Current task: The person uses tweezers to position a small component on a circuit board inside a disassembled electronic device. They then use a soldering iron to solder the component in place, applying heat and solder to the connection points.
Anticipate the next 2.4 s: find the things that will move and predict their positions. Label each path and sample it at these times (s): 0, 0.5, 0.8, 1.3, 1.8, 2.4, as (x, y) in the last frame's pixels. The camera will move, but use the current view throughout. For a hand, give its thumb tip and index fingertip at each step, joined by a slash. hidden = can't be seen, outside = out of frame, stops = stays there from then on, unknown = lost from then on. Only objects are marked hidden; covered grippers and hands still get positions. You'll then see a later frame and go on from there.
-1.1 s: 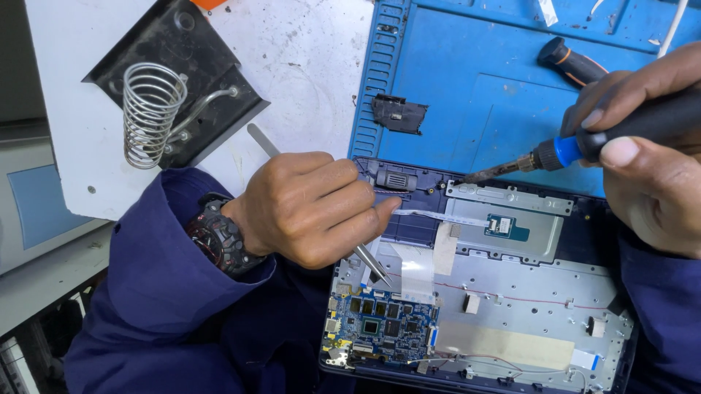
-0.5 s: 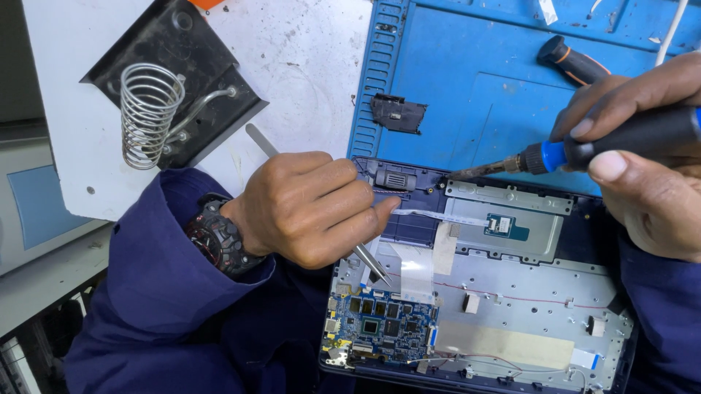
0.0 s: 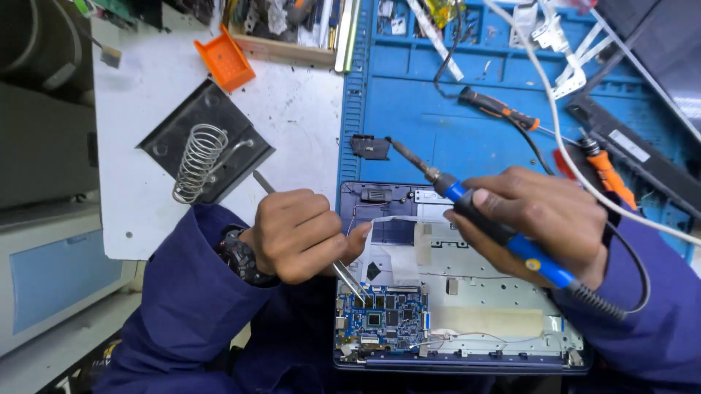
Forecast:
blue and black soldering iron: (487, 221) (553, 210) (547, 192) (540, 202) (527, 221) (530, 222)
left hand: (370, 227)/(319, 248) (374, 232)/(329, 249) (379, 225)/(331, 246) (385, 232)/(342, 250) stops
right hand: (449, 215)/(481, 206) (522, 213)/(527, 188) (523, 193)/(523, 176) (516, 207)/(540, 195) (509, 232)/(524, 210) (516, 234)/(524, 205)

